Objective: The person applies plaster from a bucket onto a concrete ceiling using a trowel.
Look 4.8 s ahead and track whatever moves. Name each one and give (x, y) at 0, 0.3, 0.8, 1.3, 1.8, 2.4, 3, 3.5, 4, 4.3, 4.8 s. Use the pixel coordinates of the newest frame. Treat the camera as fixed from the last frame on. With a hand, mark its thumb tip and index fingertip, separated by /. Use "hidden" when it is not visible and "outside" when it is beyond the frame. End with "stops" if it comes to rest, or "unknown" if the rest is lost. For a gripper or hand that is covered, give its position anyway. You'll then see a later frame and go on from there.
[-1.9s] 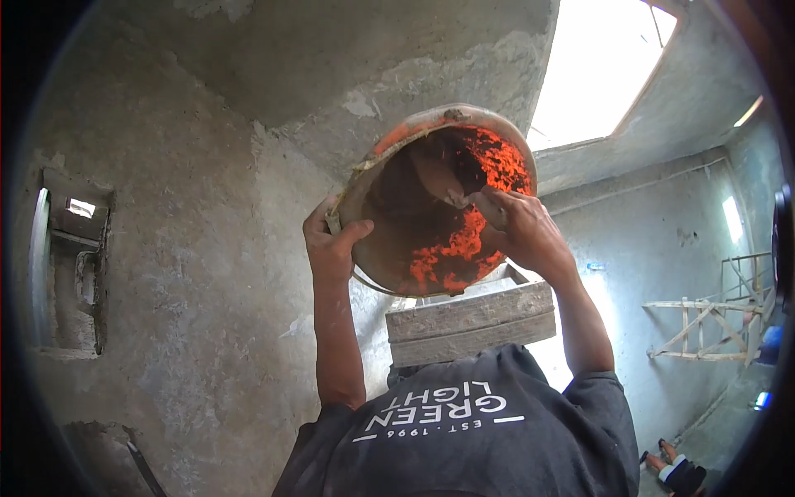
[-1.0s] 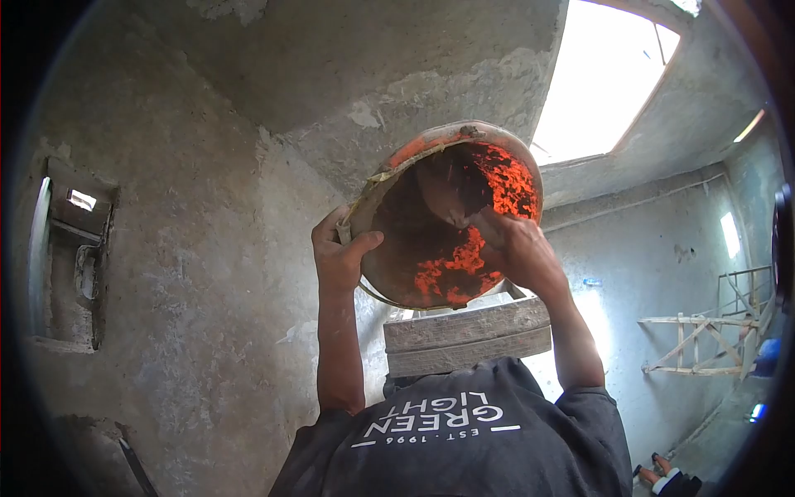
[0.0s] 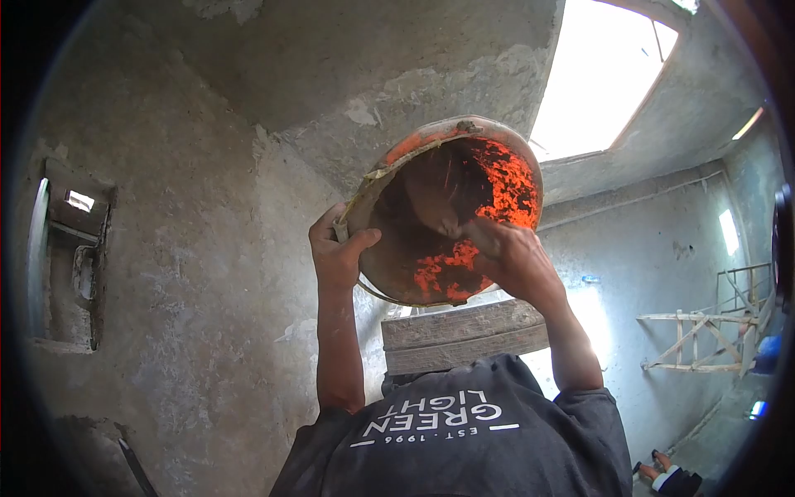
orange plastic bucket: (443, 211) (444, 209) (445, 209) (446, 211) (446, 208) (446, 208) (448, 206) (448, 204) (454, 202) (465, 198) (470, 204)
pointed trowel with wooden handle: (443, 221) (437, 217) (455, 210) (466, 202) (465, 219) (470, 205) (470, 199) (448, 235) (454, 233) (438, 237) (442, 231)
left hand: (374, 231)/(367, 212) (372, 229)/(366, 209) (376, 231)/(368, 216) (378, 232)/(371, 206) (374, 232)/(367, 212) (379, 236)/(372, 210) (387, 237)/(379, 210) (392, 246)/(368, 248) (388, 255)/(370, 232) (408, 254)/(395, 235) (394, 241)/(371, 225)
right hand: (477, 260)/(477, 228) (473, 259)/(470, 229) (483, 248)/(482, 214) (491, 244)/(494, 209) (500, 262)/(496, 228) (501, 248)/(505, 221) (495, 236)/(502, 214) (476, 245)/(465, 249) (484, 246)/(470, 252) (471, 254)/(454, 250) (476, 252)/(455, 251)

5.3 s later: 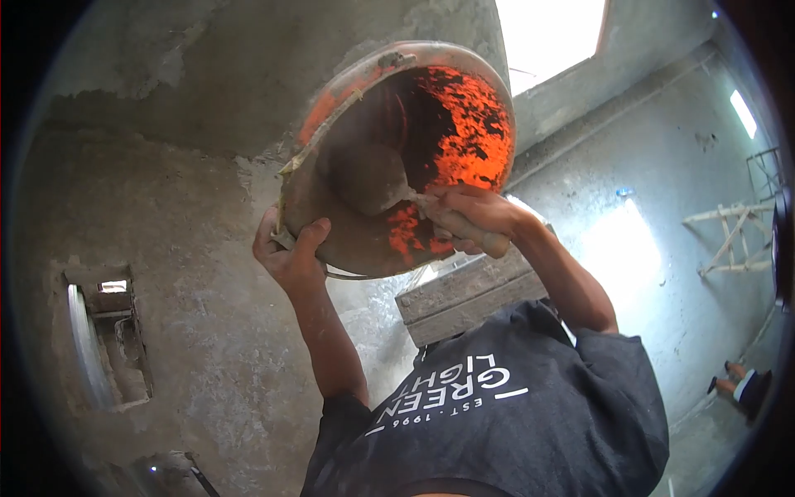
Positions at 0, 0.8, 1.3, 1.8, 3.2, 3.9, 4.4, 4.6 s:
orange plastic bucket: (397, 155) (402, 168) (380, 168) (372, 175) (379, 175) (377, 179) stops
pointed trowel with wooden handle: (395, 188) (416, 89) (282, 4) (251, 37) (262, 14) (253, 26) (217, 91) (243, 30)
left hand: (322, 219)/(303, 201) (372, 186)/(369, 184) (383, 158)/(383, 173) (372, 164)/(374, 179) (379, 161)/(381, 175) stops
right hand: (443, 201)/(423, 205) (448, 141)/(436, 132) (301, 28)/(309, 21) (282, 58)/(279, 39) (284, 47)/(289, 30) (275, 51)/(275, 35) (249, 91)/(242, 78) (269, 55)/(271, 38)

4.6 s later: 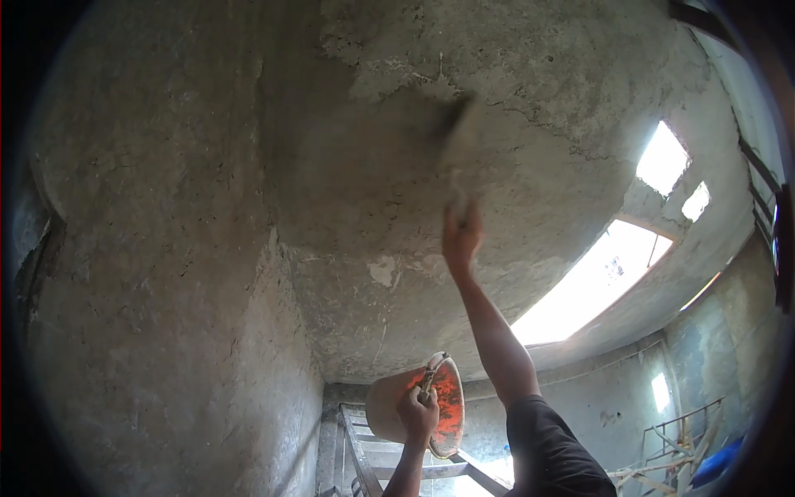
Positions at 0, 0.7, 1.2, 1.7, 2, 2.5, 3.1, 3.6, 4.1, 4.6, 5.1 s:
pointed trowel with wooden handle: (458, 154) (418, 165) (450, 126) (436, 172) (432, 130) (457, 137) (478, 160) (369, 174) (409, 198) (385, 176) (407, 134)
right hand: (448, 206)/(463, 193) (426, 220)/(438, 202) (440, 177)/(461, 166) (427, 227)/(442, 212) (426, 178)/(444, 165) (450, 186)/(467, 173) (460, 203)/(474, 192) (385, 225)/(394, 205) (418, 245)/(429, 228) (394, 221)/(405, 200) (408, 186)/(424, 172)

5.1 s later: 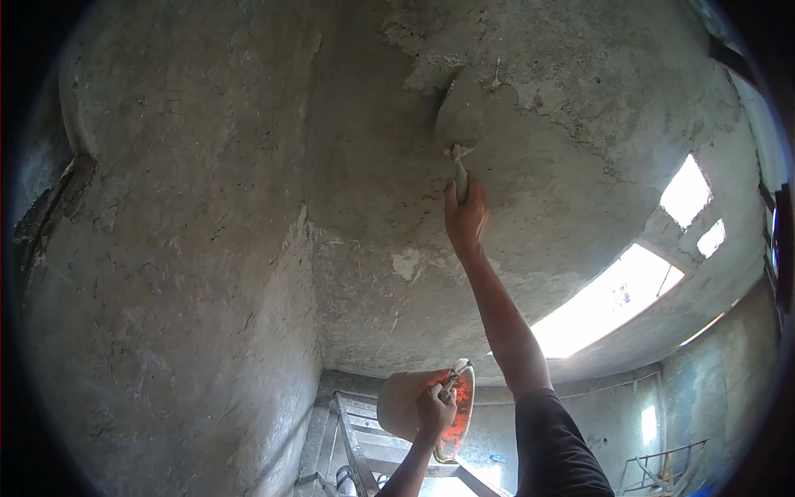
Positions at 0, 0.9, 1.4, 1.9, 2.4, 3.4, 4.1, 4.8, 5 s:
orange plastic bucket: (426, 406) (424, 408) (434, 400) (510, 433) (528, 452) (542, 464) (535, 468) (541, 467) (543, 467)
pointed trowel with wooden handle: (457, 132) (421, 136) (514, 322) (507, 455) (484, 449) (517, 457) (526, 470) (523, 477) (525, 463)
left hand: (456, 388)/(444, 399) (455, 388)/(444, 399) (444, 388)/(431, 393) (468, 449)/(461, 433) (485, 479)/(476, 453) (498, 487)/(491, 461) (490, 490)/(484, 462) (499, 489)/(490, 465) (501, 489)/(493, 464)
right hand: (451, 183)/(468, 171) (416, 185)/(432, 171) (527, 376)/(530, 361) (522, 489)/(522, 469) (491, 491)/(503, 459) outside/(527, 471) outside/(539, 477) outside/(534, 485) (532, 496)/(540, 467)

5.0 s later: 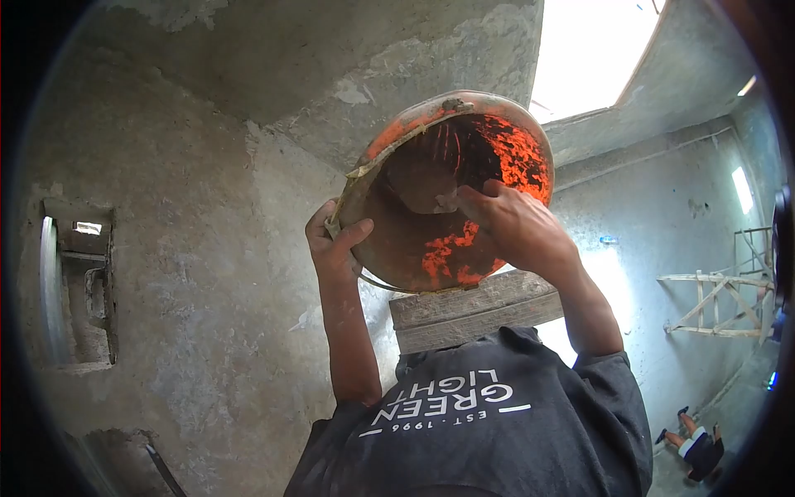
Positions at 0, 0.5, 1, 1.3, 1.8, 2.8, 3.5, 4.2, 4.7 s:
orange plastic bucket: (445, 190) (445, 198) (434, 191) (430, 188) (425, 187) (429, 180) (431, 180) (433, 181) (445, 177)
pointed trowel with wooden handle: (434, 193) (462, 219) (443, 216) (446, 186) (450, 190) (451, 188) (462, 176) (462, 187) (443, 203)
left hand: (365, 220)/(356, 197) (364, 224)/(353, 199) (367, 218)/(358, 188) (357, 216)/(347, 194) (353, 220)/(342, 195) (355, 221)/(345, 195) (366, 221)/(354, 200) (391, 226)/(367, 236) (374, 233)/(352, 209)
right hand: (482, 238)/(465, 195) (516, 244)/(496, 225) (492, 252)/(471, 220) (498, 220)/(485, 182) (501, 234)/(482, 197) (495, 238)/(492, 201) (497, 223)/(500, 187) (492, 212)/(494, 202) (491, 208)/(474, 219)

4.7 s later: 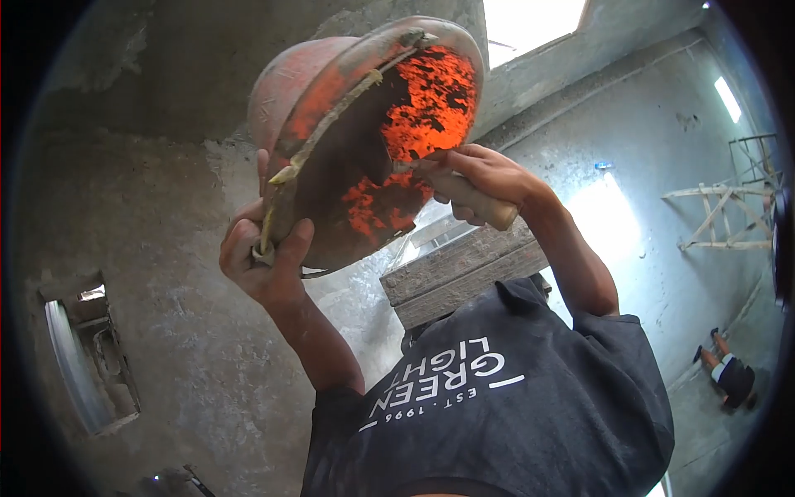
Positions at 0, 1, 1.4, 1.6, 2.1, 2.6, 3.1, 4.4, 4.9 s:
orange plastic bucket: (368, 140) (382, 115) (387, 123) (383, 121) (329, 120) (339, 149) (325, 163) (334, 162) (340, 161)
pointed trowel with wooden handle: (390, 166) (383, 169) (377, 172) (383, 175) (425, 153) (274, 91) (161, 53) (161, 52) (176, 76)
left hand: (307, 222)/(279, 205) (300, 199)/(262, 199) (308, 205)/(268, 225) (304, 195)/(273, 217) (270, 173)/(261, 163) (318, 165)/(315, 172) (329, 154)/(329, 162) (337, 146)/(337, 155) (342, 142)/(343, 153)
right hand: (442, 158)/(430, 174) (441, 167)/(416, 184) (438, 173)/(412, 186) (436, 179)/(410, 192) (491, 176)/(461, 193) (311, 124)/(322, 123) (195, 60)/(190, 45) (196, 56)/(190, 41) (212, 76)/(200, 61)

